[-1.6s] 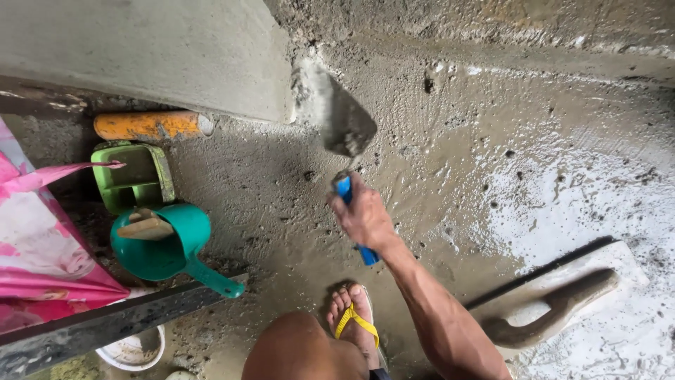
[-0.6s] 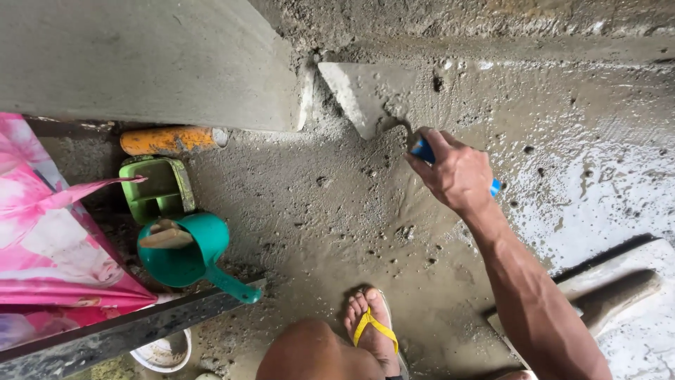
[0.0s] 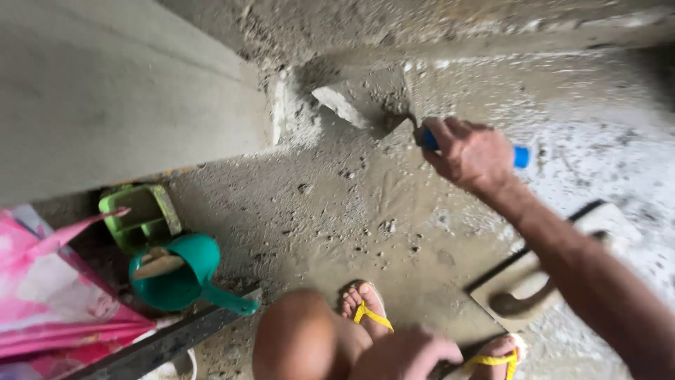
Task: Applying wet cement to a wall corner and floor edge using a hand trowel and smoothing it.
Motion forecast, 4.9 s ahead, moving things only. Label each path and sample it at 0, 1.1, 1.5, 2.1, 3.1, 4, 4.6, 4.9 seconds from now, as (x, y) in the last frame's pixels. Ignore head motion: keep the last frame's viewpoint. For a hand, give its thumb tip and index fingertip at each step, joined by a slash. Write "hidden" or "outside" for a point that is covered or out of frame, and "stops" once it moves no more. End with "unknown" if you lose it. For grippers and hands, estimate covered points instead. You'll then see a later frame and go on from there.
pointed trowel with blue handle: (399, 119) (365, 117) (359, 115) (356, 114) (376, 122) (370, 119) (370, 103) (353, 94)
right hand: (424, 148)/(435, 128) (392, 99)/(394, 93) (380, 94)/(386, 92) (377, 92)/(381, 94) (401, 103)/(402, 105) (395, 104)/(399, 100) (395, 132)/(396, 114) (377, 124)/(380, 103)

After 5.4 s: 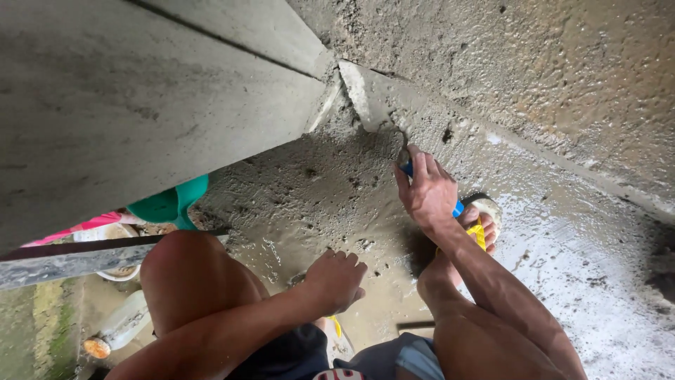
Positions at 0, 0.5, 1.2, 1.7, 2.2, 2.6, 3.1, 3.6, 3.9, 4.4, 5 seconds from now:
pointed trowel with blue handle: (391, 123) (386, 129) (377, 138) (382, 137) (379, 158) (423, 217) (334, 170) (336, 157) (328, 159) (334, 166) (349, 155)
left hand: (364, 292)/(360, 274) (366, 295)/(363, 275) (369, 296)/(364, 276) (368, 293)/(363, 275) (367, 293)/(363, 273) (357, 323)/(364, 305) (339, 347)/(344, 315) (341, 350)/(344, 321) (341, 351)/(345, 321) (339, 353)/(346, 318) (333, 351)/(348, 321)
right hand: (395, 166)/(411, 147) (392, 170)/(403, 150) (383, 177)/(394, 158) (390, 176)/(401, 159) (390, 185)/(397, 180) (450, 233)/(452, 231) (341, 197)/(345, 194) (337, 183)/(344, 181) (332, 186)/(339, 185) (345, 194)/(348, 191) (363, 181)/(370, 178)

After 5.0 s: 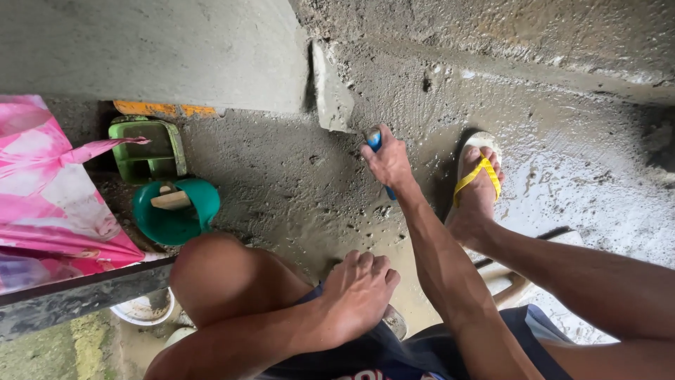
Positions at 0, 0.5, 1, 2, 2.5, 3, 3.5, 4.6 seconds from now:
pointed trowel with blue handle: (344, 126) (345, 128) (335, 156) (323, 136) (333, 147) (319, 147) (334, 144) (339, 134)
left hand: (385, 306)/(390, 275) (390, 307)/(387, 274) (390, 307)/(387, 272) (390, 322)/(381, 287) (387, 315)/(383, 282) stops
right hand: (363, 144)/(369, 142) (363, 152)/(366, 145) (353, 172)/(355, 172) (334, 162)/(337, 166) (340, 173)/(345, 177) (329, 173)/(334, 175) (341, 174)/(343, 173) (322, 165)/(326, 162)

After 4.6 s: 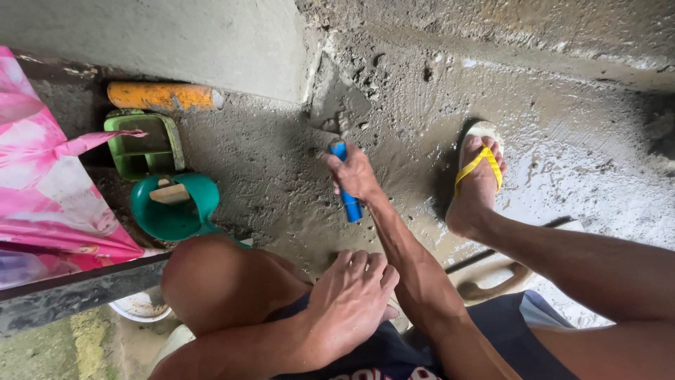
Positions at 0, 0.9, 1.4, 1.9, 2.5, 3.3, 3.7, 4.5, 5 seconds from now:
pointed trowel with blue handle: (340, 125) (339, 122) (336, 123) (330, 128) (338, 124) (343, 118) (340, 124) (330, 126) (325, 129)
left hand: (392, 309)/(385, 271) (394, 309)/(384, 272) (394, 309)/(386, 273) (397, 313)/(392, 273) (394, 314)/(387, 276) (394, 306)/(387, 268) (392, 300)/(388, 268) (400, 304)/(389, 265) (388, 292)/(397, 261)
right hand: (323, 156)/(327, 154) (321, 156)/(326, 157) (318, 161)/(324, 163) (312, 171)/(318, 170) (325, 160)/(329, 162) (325, 160)/(331, 158) (325, 161)/(329, 161) (311, 168)/(318, 166) (307, 176)/(313, 170)

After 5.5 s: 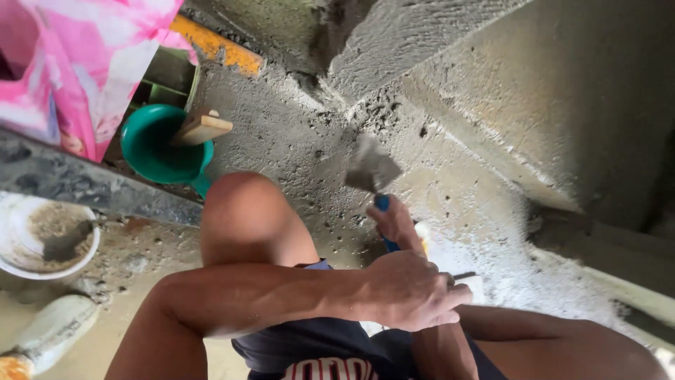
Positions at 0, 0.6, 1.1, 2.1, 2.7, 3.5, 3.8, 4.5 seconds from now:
pointed trowel with blue handle: (374, 183) (329, 155) (342, 139) (366, 147) (345, 160) (360, 148) (356, 153) (348, 145)
left hand: (455, 317)/(445, 297) (434, 275)/(424, 250) (419, 273)/(422, 270) (421, 271)/(430, 267) (403, 279)/(419, 275) (403, 272)/(412, 262) (403, 271)/(408, 265) (393, 285)/(377, 269)
right hand: (368, 205)/(372, 204) (348, 164)/(355, 158) (359, 148)/(367, 148) (381, 166)/(386, 167) (364, 170)/(371, 166) (382, 165)/(386, 162) (374, 167)/(382, 164) (363, 162)/(366, 164)

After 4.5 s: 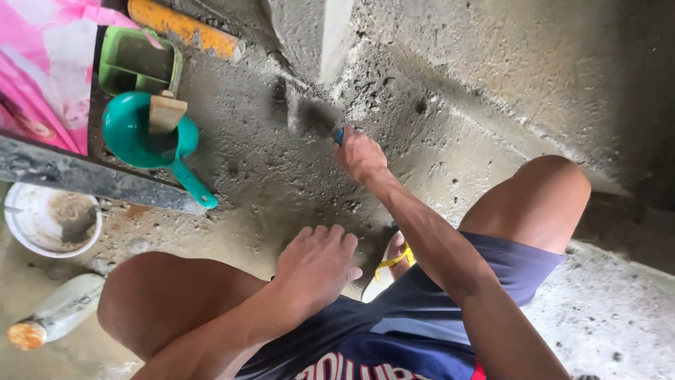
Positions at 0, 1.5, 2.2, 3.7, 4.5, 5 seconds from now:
pointed trowel with blue handle: (325, 123) (314, 160) (321, 122) (328, 123) (310, 126) (316, 124)
left hand: (359, 272)/(343, 254) (362, 270)/(347, 248) (362, 272)/(348, 249) (364, 250)/(371, 245) (349, 242)/(356, 236) (355, 253)/(348, 225)
right hand: (341, 142)/(348, 144) (329, 167)/(331, 172) (327, 131)/(317, 148) (335, 137)/(328, 155) (317, 139)/(313, 158) (322, 139)/(316, 157)

